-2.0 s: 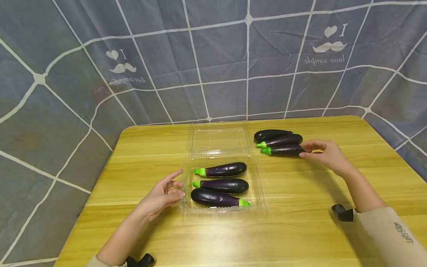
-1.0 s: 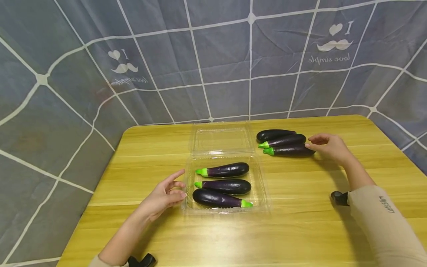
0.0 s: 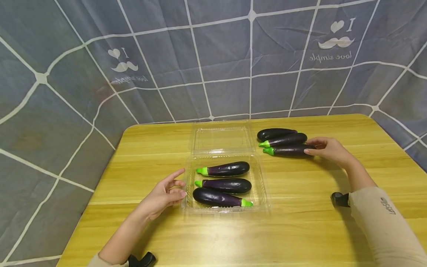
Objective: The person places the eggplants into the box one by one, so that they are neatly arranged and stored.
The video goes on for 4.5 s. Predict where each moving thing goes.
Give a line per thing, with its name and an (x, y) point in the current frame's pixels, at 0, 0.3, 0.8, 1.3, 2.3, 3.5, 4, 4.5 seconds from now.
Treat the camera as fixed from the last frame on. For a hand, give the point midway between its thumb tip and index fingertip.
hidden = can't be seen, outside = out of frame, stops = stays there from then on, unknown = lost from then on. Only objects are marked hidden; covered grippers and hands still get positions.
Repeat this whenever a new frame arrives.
dark purple eggplant: (291, 151) (291, 152) (290, 153) (292, 151) (285, 149) (251, 159) (237, 164) (230, 161)
right hand: (304, 147) (304, 149) (303, 151) (305, 149) (300, 146) (263, 157) (250, 160) (241, 159)

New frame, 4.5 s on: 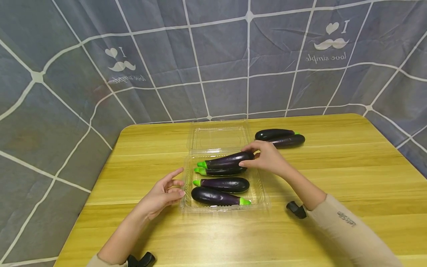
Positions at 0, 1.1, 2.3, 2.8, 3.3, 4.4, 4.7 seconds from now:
right hand: (239, 159) (232, 156) (236, 154) (249, 149) (265, 146) (289, 139) (289, 139)

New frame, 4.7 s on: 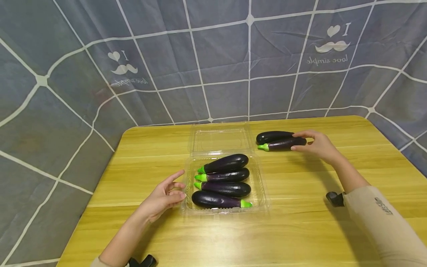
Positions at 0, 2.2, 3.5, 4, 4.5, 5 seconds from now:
right hand: (290, 142) (291, 144) (290, 148) (293, 149) (297, 149) (299, 148)

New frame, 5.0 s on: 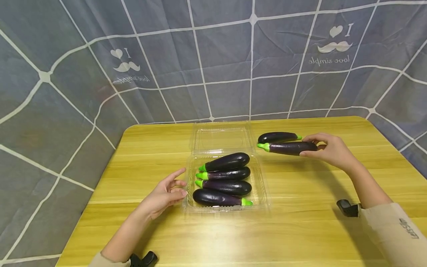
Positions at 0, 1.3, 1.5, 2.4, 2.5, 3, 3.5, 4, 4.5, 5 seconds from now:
dark purple eggplant: (290, 148) (266, 156) (261, 158) (241, 167) (239, 169) (232, 173) (228, 174) stops
right hand: (300, 148) (278, 156) (273, 158) (252, 167) (249, 168) (241, 173) (236, 175) (233, 176) stops

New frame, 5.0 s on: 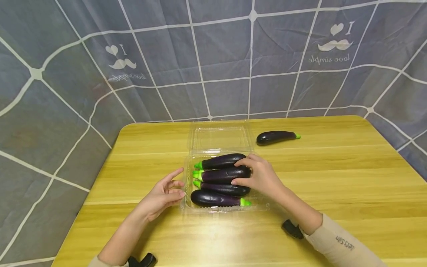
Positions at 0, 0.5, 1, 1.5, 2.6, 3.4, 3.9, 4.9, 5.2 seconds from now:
right hand: (231, 176) (237, 172) (247, 166) (264, 155) (282, 138) (283, 134) (283, 131) (276, 136) (278, 137)

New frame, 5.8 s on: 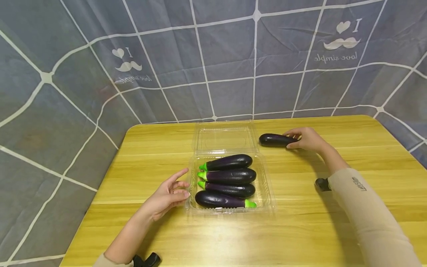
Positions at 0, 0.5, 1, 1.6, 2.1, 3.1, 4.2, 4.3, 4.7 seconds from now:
dark purple eggplant: (278, 140) (279, 139) (280, 137) (281, 138) (275, 143) (263, 152) (230, 181) (229, 184) (226, 190)
right hand: (284, 141) (285, 142) (287, 141) (289, 141) (283, 145) (271, 155) (237, 183) (235, 186) (231, 193)

